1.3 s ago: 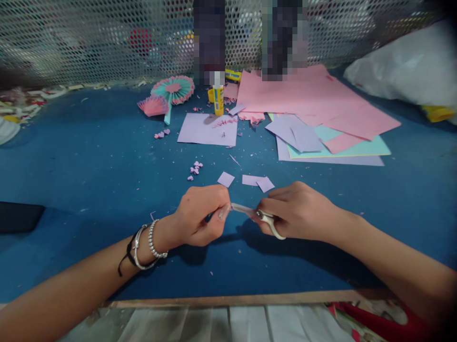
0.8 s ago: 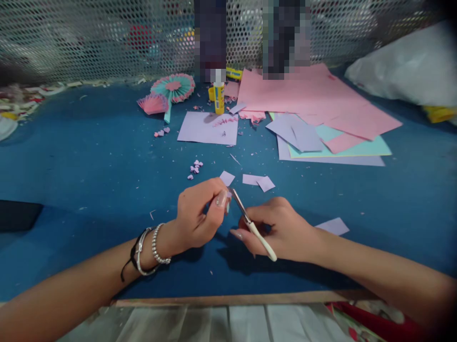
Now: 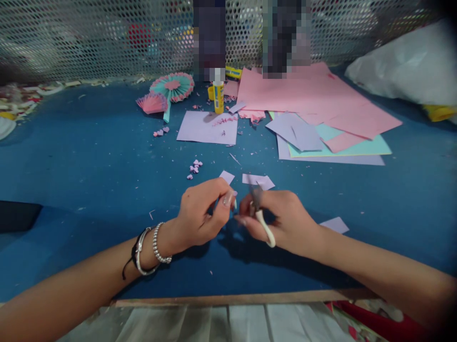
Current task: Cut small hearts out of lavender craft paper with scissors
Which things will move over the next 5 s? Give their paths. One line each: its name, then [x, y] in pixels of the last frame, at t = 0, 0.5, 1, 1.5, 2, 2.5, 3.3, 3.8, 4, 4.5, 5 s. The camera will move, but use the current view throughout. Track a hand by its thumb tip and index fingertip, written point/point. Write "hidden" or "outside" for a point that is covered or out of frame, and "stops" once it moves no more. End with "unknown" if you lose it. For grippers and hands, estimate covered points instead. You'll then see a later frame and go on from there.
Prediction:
small white-handled scissors: [260, 214] [247, 178] [248, 183] [248, 189] [246, 189] [246, 186] [246, 186] [245, 189] [245, 187] [255, 174] [256, 178]
tiny lavender paper piece: [233, 194] [231, 190] [236, 196] [235, 190] [241, 194] [242, 194] [238, 188] [227, 178] hidden hidden hidden
left hand: [228, 196]/[232, 208] [226, 195]/[231, 205] [231, 202]/[234, 211] [234, 196]/[237, 206] [237, 201]/[238, 211] [240, 203]/[241, 214] [238, 193]/[237, 207] [225, 179]/[228, 193] [228, 179]/[232, 177] [223, 180]/[231, 174] [221, 176]/[230, 168]
right hand: [242, 217]/[248, 214] [255, 185]/[244, 161] [255, 187]/[245, 166] [256, 188]/[246, 185] [252, 202]/[248, 197] [254, 196]/[247, 193] [259, 199]/[242, 189] [261, 200]/[243, 184] [261, 200]/[245, 182] [274, 182]/[256, 168] [278, 175]/[255, 172]

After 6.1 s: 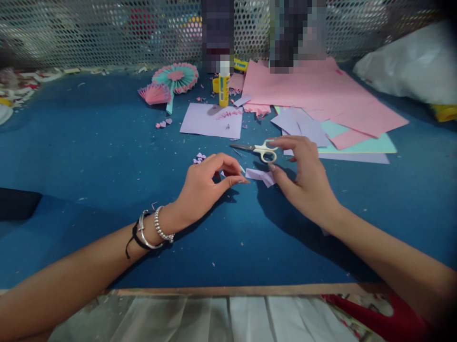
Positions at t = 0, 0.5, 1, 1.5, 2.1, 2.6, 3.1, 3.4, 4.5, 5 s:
small white-handled scissors: [257, 149] [257, 147] [257, 147] [257, 147] [257, 147] [257, 147] [260, 154] [266, 158] [276, 158] [275, 160]
left hand: [248, 179]/[240, 173] [245, 187]/[251, 171] [246, 187]/[251, 168] [249, 181]/[246, 162] [244, 177]/[243, 158] [243, 179]/[239, 156] [240, 172]/[244, 171] [239, 168]/[240, 169] [233, 163]/[236, 160] [231, 160]/[232, 157]
right hand: [276, 167]/[269, 147] [258, 184]/[256, 179] [255, 184]/[254, 182] [256, 181]/[256, 177] [258, 182]/[244, 177] [268, 176]/[249, 163] [281, 158]/[267, 146] [285, 165]/[269, 151] [293, 170]/[279, 153] [294, 169]/[281, 151]

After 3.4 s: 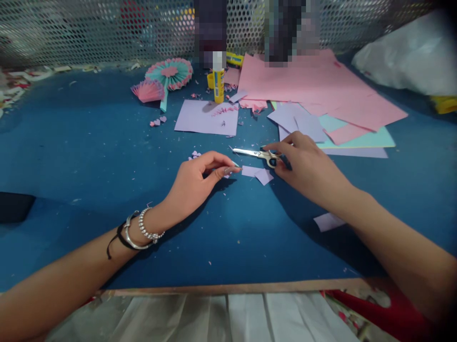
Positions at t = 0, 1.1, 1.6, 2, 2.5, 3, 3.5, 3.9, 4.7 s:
small white-handled scissors: [262, 155] [272, 155] [271, 157] [272, 156] [275, 157] [262, 166] [256, 185] [259, 181] [256, 185]
left hand: [234, 166]/[236, 167] [228, 160]/[231, 158] [225, 158]/[226, 155] [222, 158]/[225, 154] [225, 159]/[227, 153] [227, 161]/[227, 153] [228, 168]/[217, 163] [229, 168]/[223, 165] [229, 172]/[235, 188]
right hand: [282, 161]/[266, 147] [290, 166]/[275, 149] [290, 165]/[277, 148] [291, 164]/[278, 148] [294, 163]/[278, 146] [268, 177]/[261, 169] [267, 196]/[259, 199] [267, 193]/[258, 199] [265, 196]/[261, 202]

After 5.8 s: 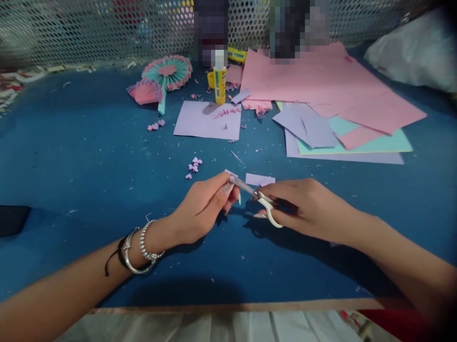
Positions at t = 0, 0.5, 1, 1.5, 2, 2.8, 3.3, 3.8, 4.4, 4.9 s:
small white-handled scissors: [259, 197] [261, 201] [260, 207] [257, 203] [263, 196] [283, 198] [270, 178] [299, 196] stops
tiny lavender paper piece: [233, 180] [234, 188] [233, 195] [232, 184] [236, 185] [229, 180] [227, 181] hidden hidden hidden
left hand: [233, 185]/[236, 203] [236, 193]/[240, 209] [236, 202]/[237, 217] [234, 191]/[236, 208] [236, 189]/[238, 208] [230, 185]/[229, 204] [229, 185]/[226, 204] [239, 170]/[235, 184] [236, 206]/[234, 212] [236, 208]/[232, 217]
right hand: [268, 209]/[259, 205] [270, 213]/[261, 206] [269, 218]/[259, 211] [267, 211]/[257, 209] [264, 209]/[261, 204] [269, 197]/[263, 178] [273, 187]/[263, 155] [305, 196]/[269, 182] [258, 189]/[267, 214] [244, 205]/[256, 228]

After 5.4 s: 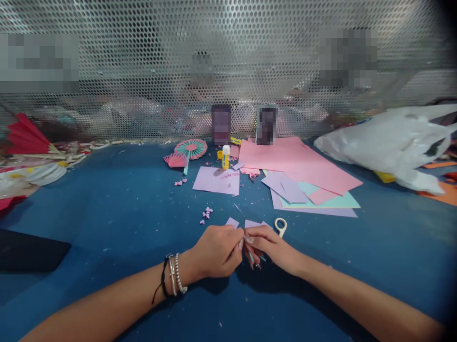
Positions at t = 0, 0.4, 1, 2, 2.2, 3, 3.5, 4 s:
left hand: [239, 245]/[238, 252] [239, 246]/[238, 251] [246, 239]/[244, 258] [247, 253]/[241, 248] [247, 252]/[242, 250] [242, 233]/[241, 242] [243, 230]/[241, 238] [241, 237]/[240, 250]

